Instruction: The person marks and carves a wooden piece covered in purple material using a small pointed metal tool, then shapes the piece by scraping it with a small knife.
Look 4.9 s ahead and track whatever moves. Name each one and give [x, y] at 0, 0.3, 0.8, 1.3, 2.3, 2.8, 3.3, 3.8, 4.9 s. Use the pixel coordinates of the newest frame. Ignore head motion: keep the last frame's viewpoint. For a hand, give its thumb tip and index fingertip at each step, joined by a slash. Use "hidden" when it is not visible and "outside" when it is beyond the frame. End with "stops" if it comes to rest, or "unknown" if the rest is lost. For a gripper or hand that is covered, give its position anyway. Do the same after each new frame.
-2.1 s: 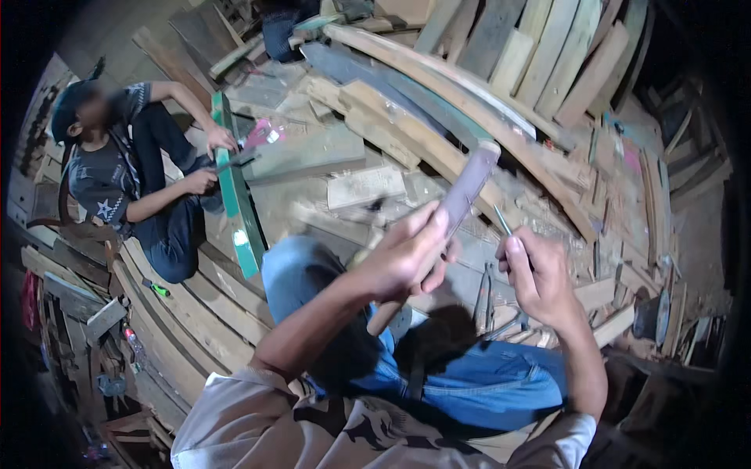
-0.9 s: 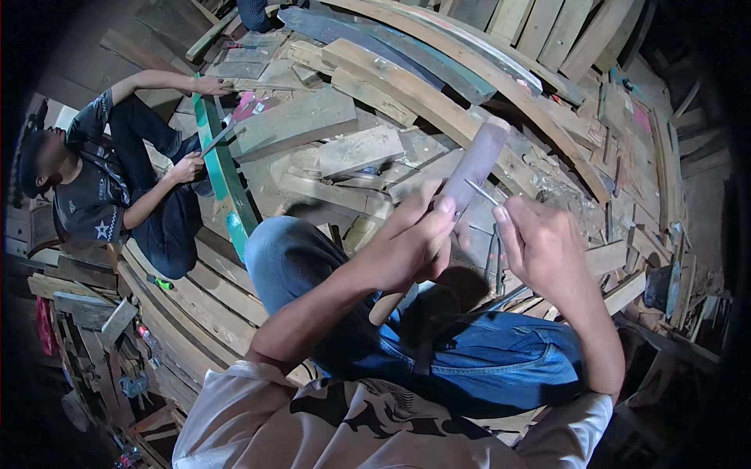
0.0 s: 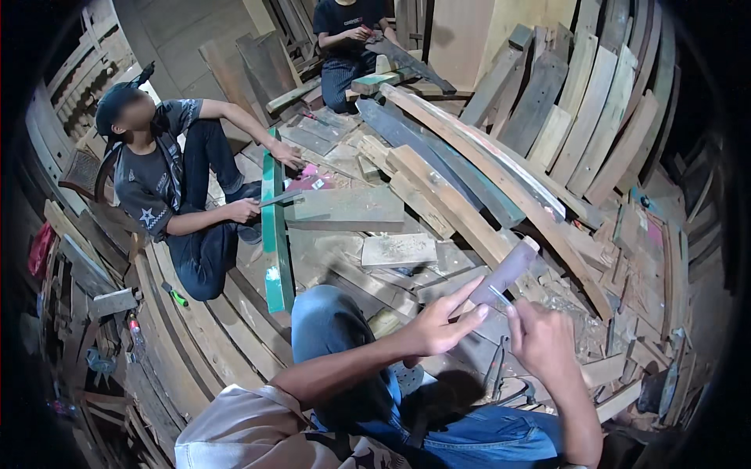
wooden stick wrapped in purple sandpaper: [486, 293] [489, 289] [472, 278] [460, 280] [464, 282] [464, 276] [461, 273] [458, 275] [460, 283]
small pointed metal tool with wooden handle: [507, 303] [509, 296] [500, 275] [476, 290] [475, 292] [492, 284] [493, 288] [487, 292] [481, 302]
left hand: [485, 309]/[482, 280] [485, 307]/[483, 279] [468, 298]/[467, 256] [455, 299]/[452, 255] [465, 307]/[456, 270] [467, 296]/[463, 265] [466, 291]/[456, 256] [462, 294]/[454, 256] [460, 306]/[453, 263]
right hand: [505, 316]/[517, 319] [512, 306]/[523, 316] [505, 286]/[516, 300] [481, 298]/[490, 305] [479, 302]/[489, 297] [495, 291]/[503, 292] [496, 293]/[505, 295] [492, 299]/[499, 302] [486, 310]/[490, 317]

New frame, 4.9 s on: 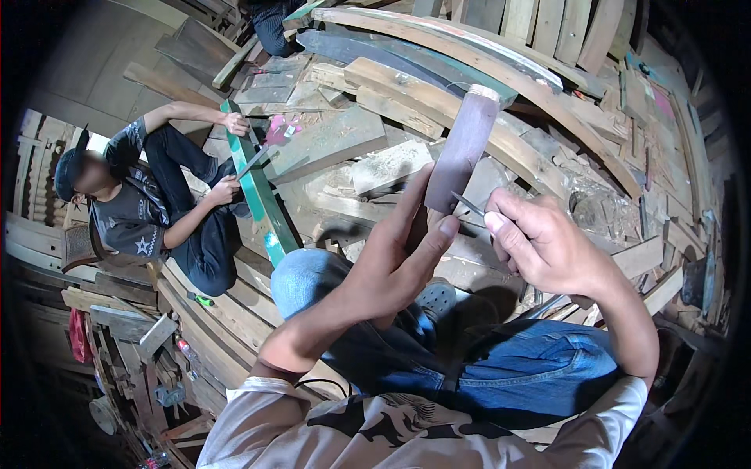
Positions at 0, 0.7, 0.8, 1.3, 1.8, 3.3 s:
wooden stick wrapped in purple sandpaper: [445, 193] [443, 194] [443, 189] [444, 185] [444, 190] [464, 194]
small pointed metal tool with wooden handle: [480, 212] [476, 209] [483, 188] [487, 188] [477, 205] [511, 187]
left hand: [451, 224]/[431, 169] [449, 221]/[436, 170] [448, 215]/[434, 168] [450, 207]/[446, 164] [448, 208]/[442, 168] [437, 206]/[472, 190]
right hand: [488, 221]/[498, 228] [482, 220]/[498, 213] [488, 203]/[502, 197] [493, 200]/[508, 195] [484, 216]/[496, 206] [513, 195]/[531, 202]

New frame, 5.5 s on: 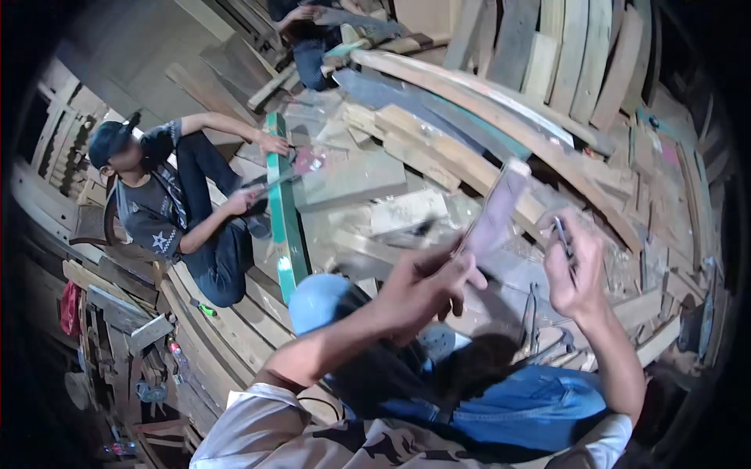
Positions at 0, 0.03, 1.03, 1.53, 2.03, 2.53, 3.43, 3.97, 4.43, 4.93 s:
small pointed metal tool with wooden handle: [564, 240] [556, 237] [493, 252] [493, 254] [494, 253] [492, 254] [505, 240] [520, 231] [510, 238] [510, 234]
left hand: [471, 255]/[477, 233] [467, 250]/[473, 229] [476, 269]/[469, 231] [473, 271]/[467, 229] [472, 272]/[467, 231] [473, 272]/[469, 232] [472, 265]/[468, 227] [477, 271]/[475, 229] [472, 269]/[471, 232] [472, 275]/[468, 236]
right hand: [539, 236]/[547, 230] [541, 242]/[545, 242] [497, 263]/[516, 258] [498, 265]/[516, 263] [504, 257]/[521, 258] [503, 260]/[522, 258] [512, 248]/[526, 248] [525, 236]/[539, 241] [515, 245]/[531, 248] [516, 243]/[534, 244]

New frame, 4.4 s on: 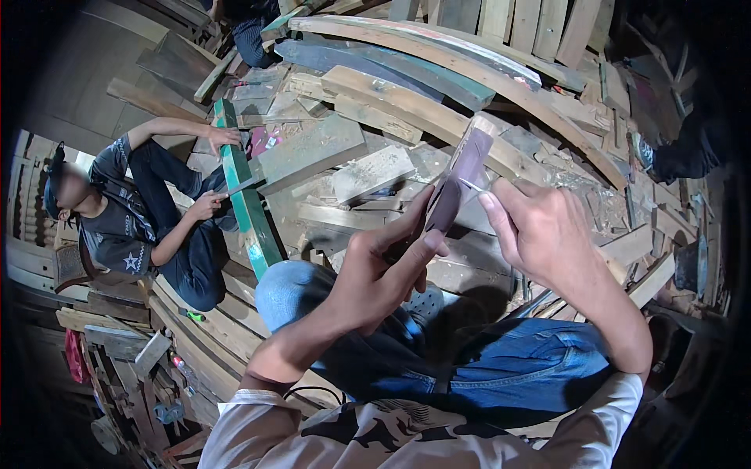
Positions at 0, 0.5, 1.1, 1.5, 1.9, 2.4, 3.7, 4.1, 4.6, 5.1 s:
wooden stick wrapped in purple sandpaper: [445, 208] [448, 208] [452, 210] [451, 200] [452, 201] [452, 200] [448, 185] [510, 194] [506, 218] [499, 230]
small pointed metal tool with wooden handle: [481, 191] [480, 187] [498, 163] [507, 165] [489, 186] [491, 177] [530, 178] [529, 215] [542, 211] [531, 237]
left hand: [439, 235]/[433, 190] [441, 242]/[431, 195] [445, 244]/[435, 194] [439, 247]/[428, 185] [432, 257]/[431, 196] [434, 254]/[431, 196] [433, 195]/[445, 209] [494, 201]/[490, 210] [507, 228]/[514, 241] [502, 245]/[509, 248]
right hand: [488, 200]/[507, 200] [488, 197]/[510, 195] [502, 177]/[520, 175] [512, 172]/[526, 182] [499, 194]/[522, 199] [498, 187]/[515, 186] [539, 187]/[555, 190] [545, 228]/[550, 224] [553, 218]/[545, 226] [540, 244]/[548, 258]

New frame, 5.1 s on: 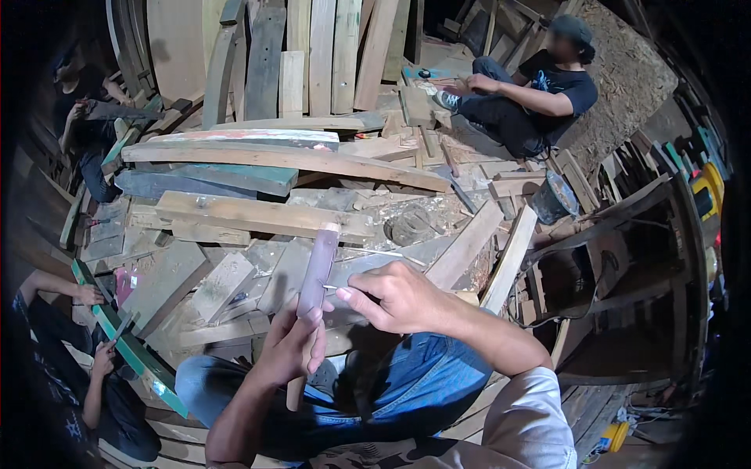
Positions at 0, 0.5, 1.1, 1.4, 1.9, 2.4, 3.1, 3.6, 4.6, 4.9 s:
wooden stick wrapped in purple sandpaper: [311, 297] [314, 300] [319, 300] [320, 304] [321, 303] [322, 302] [324, 306] [325, 304] [332, 307] [333, 307]
small pointed metal tool with wooden handle: [337, 290] [336, 297] [347, 293] [346, 298] [352, 291] [341, 295] [338, 304] [354, 271] [355, 261] [361, 253]
left hand: [316, 307]/[329, 305] [322, 307]/[332, 307] [344, 317]/[335, 300] [343, 323]/[336, 303] unknown
right hand: [344, 292]/[363, 297] [344, 302]/[350, 299] [349, 298]/[370, 299] [348, 302]/[368, 302] [349, 293]/[370, 294] [342, 300]/[362, 295] [342, 305]/[361, 303] [353, 274]/[374, 278] [356, 263]/[379, 266] [361, 257]/[384, 259]

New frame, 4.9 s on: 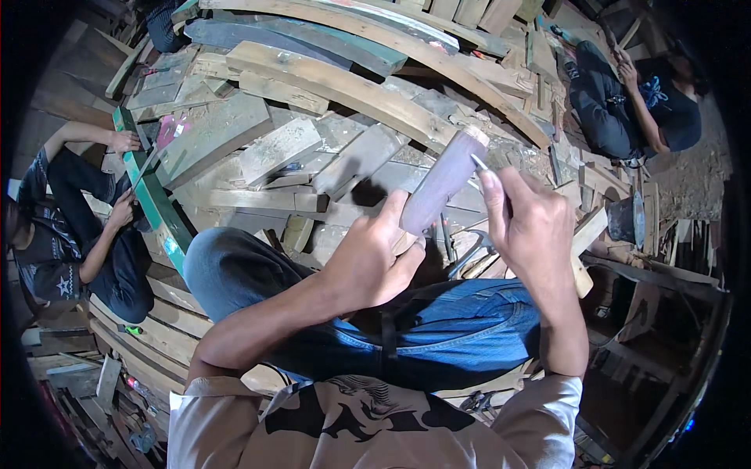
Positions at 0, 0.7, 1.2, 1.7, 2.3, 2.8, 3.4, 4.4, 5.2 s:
wooden stick wrapped in purple sandpaper: [420, 216] [422, 217] [419, 216] [424, 219] [420, 210] [419, 208] [415, 210] [340, 188] [336, 186]
small pointed metal tool with wooden handle: [485, 169] [498, 165] [488, 166] [500, 165] [477, 171] [499, 159] [519, 190] [440, 226] [404, 218]
left hand: [422, 240]/[414, 203] [425, 247]/[426, 219] [425, 246]/[426, 212] [439, 240]/[435, 214] [435, 223]/[416, 218] [434, 220]/[424, 216] [413, 229]/[408, 205] [302, 143]/[350, 149] [271, 105]/[300, 148]
right hand: [484, 174]/[505, 189] [495, 171]/[511, 190] [487, 173]/[506, 190] [498, 170]/[513, 185] [479, 176]/[496, 193] [498, 165]/[509, 177] [486, 187]/[495, 167] [409, 203]/[397, 225] [405, 219]/[419, 225]

